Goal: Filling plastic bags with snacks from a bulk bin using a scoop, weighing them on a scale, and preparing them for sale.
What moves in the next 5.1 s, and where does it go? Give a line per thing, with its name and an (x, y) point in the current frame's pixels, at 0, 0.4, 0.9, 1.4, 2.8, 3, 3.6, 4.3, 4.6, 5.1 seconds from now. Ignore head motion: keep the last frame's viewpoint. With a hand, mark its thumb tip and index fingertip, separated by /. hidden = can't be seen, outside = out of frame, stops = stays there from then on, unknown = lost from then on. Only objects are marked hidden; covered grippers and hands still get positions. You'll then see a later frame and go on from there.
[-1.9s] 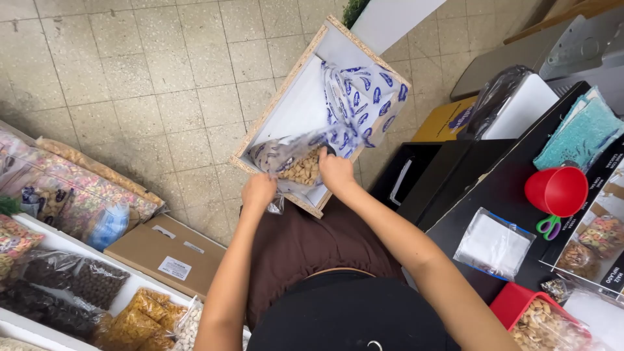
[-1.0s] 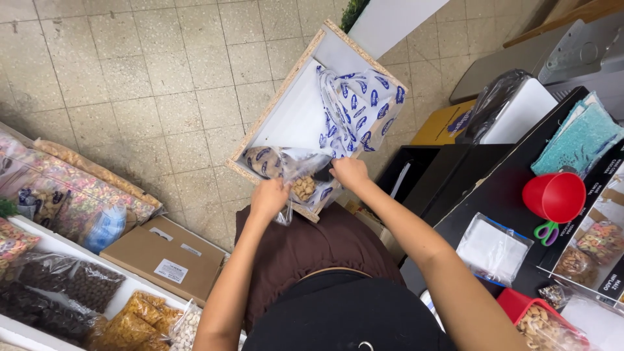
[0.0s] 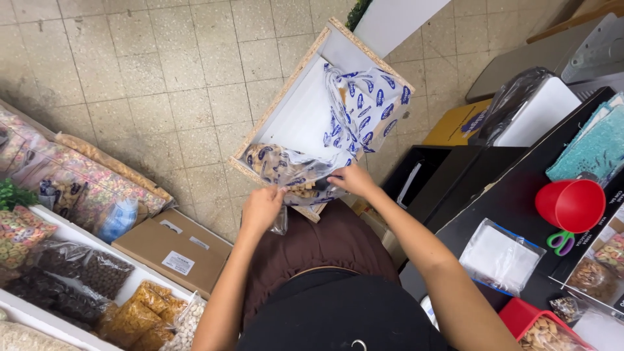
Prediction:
black plastic scoop: (317, 185) (310, 190) (307, 197) (310, 195) (316, 181) (319, 178) (308, 189) (312, 185) (327, 187) (327, 191)
small clear plastic snack bag: (280, 220) (271, 223) (268, 228) (256, 227) (262, 210) (265, 212) (264, 203) (263, 192) (285, 190) (291, 179)
blue-printed bulk bag of cereal squares: (291, 175) (288, 180) (289, 182) (292, 185) (290, 186) (290, 189) (282, 177) (285, 160) stops
left hand: (286, 192)/(281, 201) (277, 193)/(273, 200) (273, 199)/(270, 205) (259, 198)/(258, 203) (267, 181)/(266, 185) (267, 178)/(267, 183) (253, 173)/(248, 181) (259, 187)/(267, 185) (278, 168)/(291, 180) (276, 187)/(291, 176)
right hand: (328, 180)/(331, 178) (319, 186)/(323, 187) (311, 187)/(319, 198) (326, 204)/(331, 196) (335, 201)/(338, 195) (337, 201)/(340, 196) (328, 209)/(331, 201) (335, 208)/(338, 199) (343, 213)/(348, 205) (346, 218)/(350, 210)

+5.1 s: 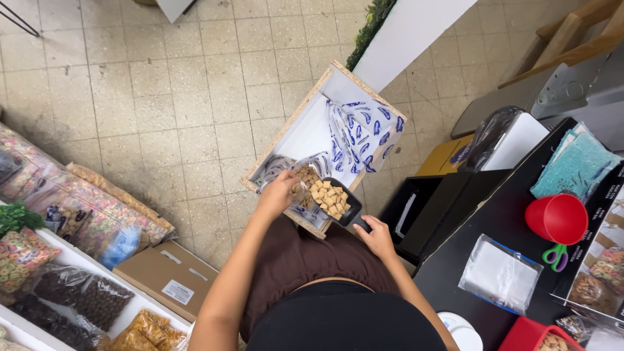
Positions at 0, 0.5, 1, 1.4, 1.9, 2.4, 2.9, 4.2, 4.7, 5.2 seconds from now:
black plastic scoop: (335, 201) (319, 200) (319, 199) (320, 200) (320, 198) (319, 190) (322, 185) (293, 185) stops
small clear plastic snack bag: (303, 187) (298, 180) (297, 179) (296, 180) (292, 183) (293, 187) (292, 185) (310, 195) (359, 209) (470, 333)
left hand: (290, 194)/(303, 184) (287, 192)/(297, 180) (288, 192)/(300, 177) (288, 194)/(302, 178) (289, 197)/(302, 181) (293, 198)/(306, 178) (301, 199)/(305, 178) (297, 196)/(318, 188) (335, 199)/(348, 210) (458, 311)/(460, 315)
right hand: (354, 225)/(357, 218) (338, 219)/(341, 211) (336, 213)/(341, 205) (336, 214)/(340, 206) (337, 212)/(342, 203) (331, 210)/(340, 205) (333, 205)/(341, 197) (319, 197)/(321, 203) (372, 223)/(368, 237) (474, 343)/outside

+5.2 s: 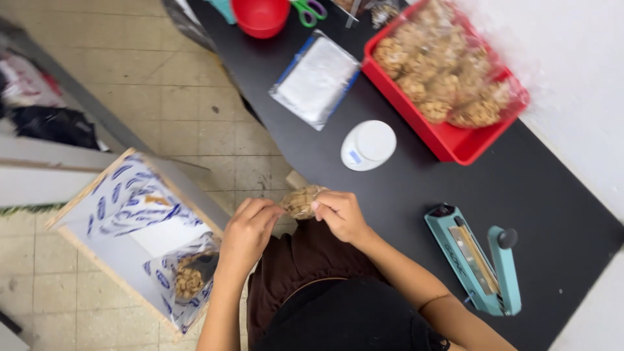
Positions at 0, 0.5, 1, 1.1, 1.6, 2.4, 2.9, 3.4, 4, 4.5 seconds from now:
small clear plastic snack bag: (303, 202) (397, 195) (378, 179) (378, 177) (377, 178) (371, 181) (373, 176) (385, 168) (359, 173) (368, 161)
left hand: (279, 212)/(282, 211) (398, 197)/(404, 198) (340, 190)/(343, 174) (339, 197)/(339, 180) (332, 191)/(333, 167) (331, 179)/(324, 165) (335, 182)/(316, 154) (315, 164)/(325, 149) (341, 189)/(337, 153) (354, 194)/(340, 160)
right hand: (313, 201)/(321, 220) (410, 223)/(403, 161) (354, 206)/(374, 164) (354, 202)/(375, 161) (351, 199)/(379, 159) (342, 202)/(380, 154) (342, 204)/(384, 148) (367, 179)/(410, 144) (410, 158)/(386, 146) (403, 147)/(379, 143)

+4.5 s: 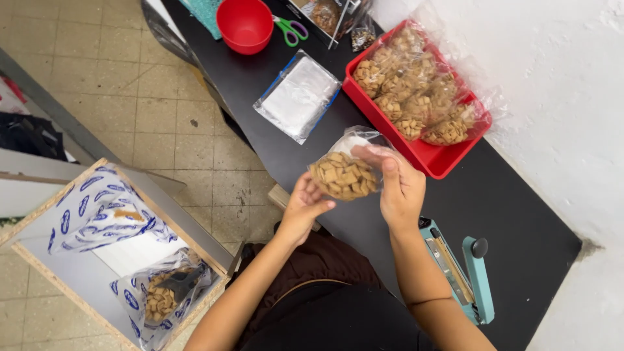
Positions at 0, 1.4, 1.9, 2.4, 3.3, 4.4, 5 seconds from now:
black plastic scoop: (181, 283) (181, 283) (181, 283) (181, 283) (181, 283) (167, 278) (179, 294)
small clear plastic snack bag: (349, 172) (365, 151) stops
blue-printed bulk bag of cereal squares: (163, 296) (163, 296) (163, 296) (163, 296) (163, 296) (155, 302) (145, 308)
left hand: (335, 204)/(321, 171) (253, 215)/(251, 200) (252, 213)/(251, 199) (215, 216)/(209, 203) (155, 346)/(145, 342) (148, 327)/(145, 324) (138, 335)/(139, 326)
right hand: (384, 155)/(361, 151) (392, 137)/(381, 131) (358, 161)/(404, 137) (402, 176)/(424, 170) (202, 255)/(199, 253) (181, 276)/(177, 268) (177, 286)/(183, 279)

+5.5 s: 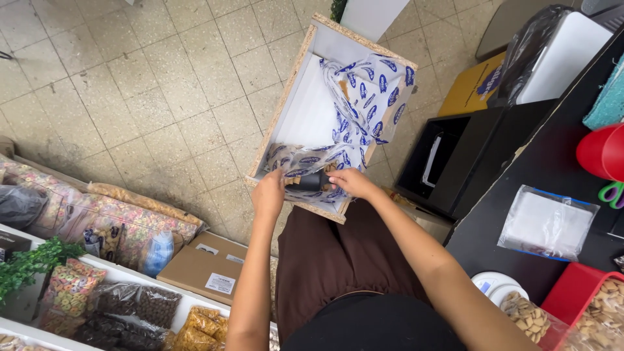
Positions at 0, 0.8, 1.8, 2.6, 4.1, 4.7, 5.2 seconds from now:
black plastic scoop: (309, 182) (330, 179) (341, 177) (403, 193) outside outside outside
small clear plastic snack bag: (528, 318) (528, 318) (528, 318) (528, 318) (528, 329) (537, 338) (541, 340)
blue-printed bulk bag of cereal squares: (304, 172) (306, 167) (305, 176) (315, 176) stops
left hand: (281, 180)/(283, 173) (284, 183)/(278, 171) (301, 175)/(304, 168) (316, 186)/(325, 176) outside outside outside
right hand: (329, 180)/(323, 177) (362, 185)/(354, 183) (362, 198)/(360, 191) (419, 240)/(425, 230) outside outside outside

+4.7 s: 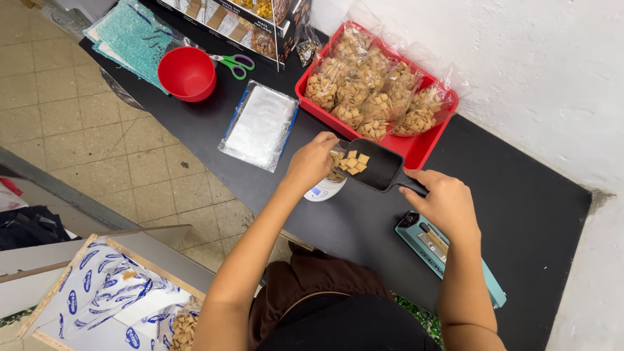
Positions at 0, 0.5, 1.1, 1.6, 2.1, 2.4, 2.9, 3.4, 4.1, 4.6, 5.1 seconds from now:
black plastic scoop: (372, 164) (386, 158) (393, 155) (393, 155) (255, 218) (195, 301) (178, 343) (196, 327) (196, 335) (194, 340) (203, 323)
blue-printed bulk bag of cereal squares: (181, 328) (181, 328) (181, 328) (181, 328) (181, 328) (181, 328) (181, 328) (182, 332) (189, 330) (196, 326) (201, 317)
left hand: (327, 159)/(336, 143) (323, 161)/(333, 143) (334, 155)/(335, 145) (284, 167)/(288, 157) (152, 317)/(154, 307) outside outside (180, 349)/(181, 342) (189, 334)/(186, 331) (191, 333)/(195, 330) (195, 323)/(202, 319)
right hand: (405, 189)/(406, 173) (419, 190)/(425, 171) (421, 192)/(432, 176) (422, 193)/(434, 177) (300, 227)/(295, 213) (231, 284)/(220, 278) (201, 334)/(194, 323) (225, 324)/(219, 311) (227, 331)/(221, 318) (223, 333)/(213, 321) (225, 312)/(218, 299)

